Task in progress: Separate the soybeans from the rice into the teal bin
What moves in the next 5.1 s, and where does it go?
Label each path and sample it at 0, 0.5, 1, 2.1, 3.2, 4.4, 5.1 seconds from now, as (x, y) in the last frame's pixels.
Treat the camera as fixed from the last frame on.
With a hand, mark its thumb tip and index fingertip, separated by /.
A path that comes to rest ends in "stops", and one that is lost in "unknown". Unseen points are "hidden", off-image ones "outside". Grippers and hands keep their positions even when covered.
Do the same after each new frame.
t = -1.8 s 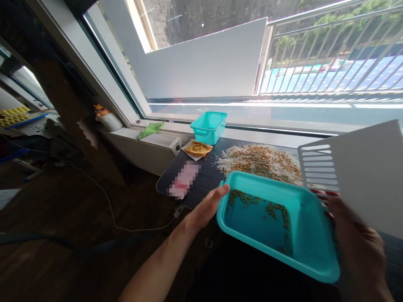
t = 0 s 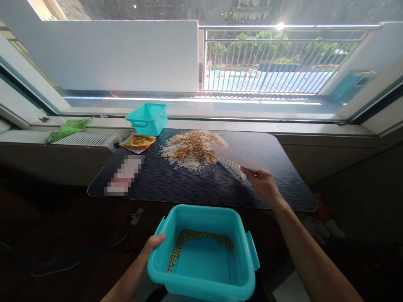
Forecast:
teal plastic bin with soybeans: (203, 253) (208, 247) (210, 253) (206, 250) (204, 249) (194, 249) (194, 249)
white slotted plastic scraper: (234, 160) (232, 161) (232, 164) (224, 188) (228, 159) (217, 163) (216, 158)
left hand: (165, 229)/(178, 234) (169, 220)/(181, 223) (172, 225)/(187, 232) (168, 222)/(186, 232) (169, 221)/(186, 232) (158, 223)/(175, 231) (159, 223)/(175, 232)
right hand: (242, 168)/(243, 175) (242, 171)/(241, 175) (239, 171)/(238, 175) (232, 195)/(227, 194) (237, 168)/(239, 174) (224, 172)/(224, 174) (224, 166)/(225, 168)

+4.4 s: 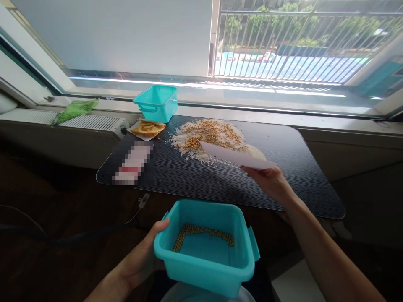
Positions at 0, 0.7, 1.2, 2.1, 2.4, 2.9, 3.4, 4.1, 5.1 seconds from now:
teal plastic bin with soybeans: (205, 245) (205, 245) (207, 245) (211, 245) (213, 246) (218, 248) (218, 247) (208, 234) (208, 235)
white slotted plastic scraper: (234, 158) (232, 151) (239, 159) (242, 166) (250, 175) (242, 165) (241, 172) (239, 171) (235, 164)
left hand: (169, 216)/(185, 224) (170, 216)/(185, 225) (172, 216)/(187, 225) (175, 216)/(190, 224) (177, 217)/(192, 226) (180, 217)/(195, 226) (181, 216)/(196, 225) (176, 208)/(188, 213) (176, 209)/(188, 216)
right hand: (243, 169)/(241, 169) (242, 161)/(241, 163) (248, 170)/(246, 169) (250, 175)/(248, 175) (257, 183)/(253, 183) (251, 177)/(249, 178) (250, 182)/(247, 182) (247, 181)/(244, 181) (243, 176)/(240, 175)

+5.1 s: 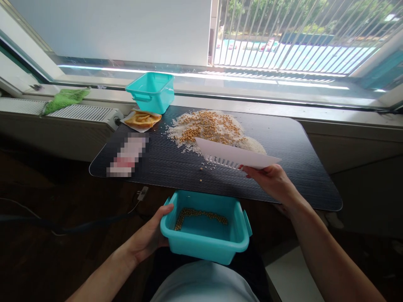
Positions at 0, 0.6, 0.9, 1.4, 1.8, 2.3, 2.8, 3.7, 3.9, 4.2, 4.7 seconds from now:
teal plastic bin with soybeans: (205, 226) (193, 227) (201, 226) (205, 228) (204, 227) (204, 227) (205, 227) (199, 226) (195, 226) (200, 227) (202, 228)
white slotted plastic scraper: (234, 156) (207, 193) (216, 188) (244, 145) (236, 145) (229, 147) (228, 152) (214, 172) (204, 194) (243, 148) hidden
left hand: (173, 202)/(186, 208) (162, 204)/(177, 210) (168, 204)/(183, 209) (171, 203)/(186, 209) (171, 203)/(185, 208) (171, 203)/(185, 208) (171, 202)/(184, 207) (166, 204)/(180, 209) (162, 205)/(178, 211) (165, 205)/(180, 208) (169, 204)/(181, 208)
right hand: (242, 169)/(239, 168) (224, 191)/(219, 193) (232, 190)/(229, 193) (247, 159)/(245, 161) (243, 159)/(240, 162) (237, 160)/(235, 163) (237, 164)/(236, 168) (226, 181)/(222, 179) (222, 194)/(217, 196) (246, 163)/(244, 164) unknown

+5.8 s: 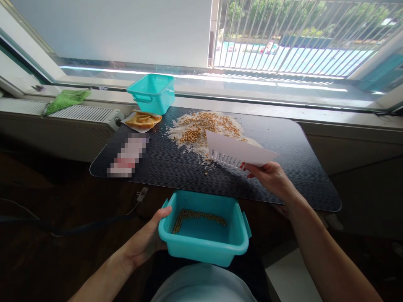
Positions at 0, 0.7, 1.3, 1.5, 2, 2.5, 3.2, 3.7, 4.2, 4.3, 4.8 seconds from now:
teal plastic bin with soybeans: (204, 228) (206, 228) (210, 229) (210, 229) (203, 228) (202, 227) (197, 225) (196, 222) (202, 224) (205, 226) (210, 227)
white slotted plastic scraper: (237, 152) (239, 156) (246, 174) (255, 190) (229, 168) (233, 163) (194, 185) (221, 167) (256, 156) (260, 150) (247, 150)
left hand: (171, 203)/(183, 207) (173, 203)/(186, 208) (176, 204)/(189, 209) (176, 203)/(190, 209) (170, 205)/(184, 210) (169, 203)/(183, 209) (167, 204)/(179, 207) (167, 201)/(178, 204) (174, 201)/(185, 206) (176, 201)/(186, 206) (180, 202)/(188, 205)
right hand: (244, 165)/(243, 169) (248, 170)/(245, 173) (257, 186)/(250, 185) (265, 199)/(257, 197) (238, 179)/(235, 180) (241, 175)/(239, 177) (217, 195)/(206, 187) (236, 183)/(227, 175) (262, 170)/(258, 169) (261, 166)/(259, 177) (252, 166)/(252, 173)

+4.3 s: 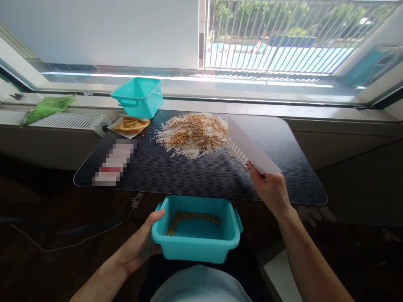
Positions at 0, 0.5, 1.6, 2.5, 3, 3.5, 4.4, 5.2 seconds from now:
teal plastic bin with soybeans: (196, 229) (201, 230) (219, 233) (183, 229) (191, 230) (192, 230) (197, 230) (199, 230)
white slotted plastic scraper: (247, 149) (235, 149) (264, 168) (188, 183) (225, 144) (222, 147) (205, 165) (233, 145)
left hand: (165, 206)/(177, 210) (169, 207)/(180, 209) (186, 205)/(198, 210) (149, 211)/(166, 216) (157, 209)/(172, 212) (159, 207)/(174, 211) (163, 207)/(176, 211) (165, 207)/(179, 210)
right hand: (249, 165)/(248, 175) (240, 165)/(241, 172) (268, 183)/(263, 183) (207, 189)/(206, 193) (232, 157)/(235, 163) (230, 160)/(231, 164) (216, 176)/(212, 174) (239, 158)/(237, 161)

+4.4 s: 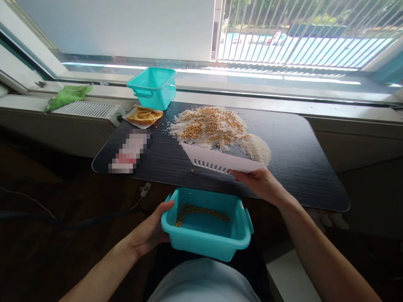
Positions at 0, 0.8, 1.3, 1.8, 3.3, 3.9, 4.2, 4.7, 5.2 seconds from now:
white slotted plastic scraper: (218, 160) (248, 141) (239, 140) (240, 143) (245, 142) (241, 141) (244, 139) (246, 144) (236, 154)
right hand: (230, 172)/(225, 170) (254, 156)/(251, 158) (247, 152)/(247, 158) (249, 156)/(248, 161) (251, 155)/(252, 161) (248, 155)/(247, 160) (249, 154)/(247, 160) (252, 159)/(252, 166) (246, 167)/(245, 171)

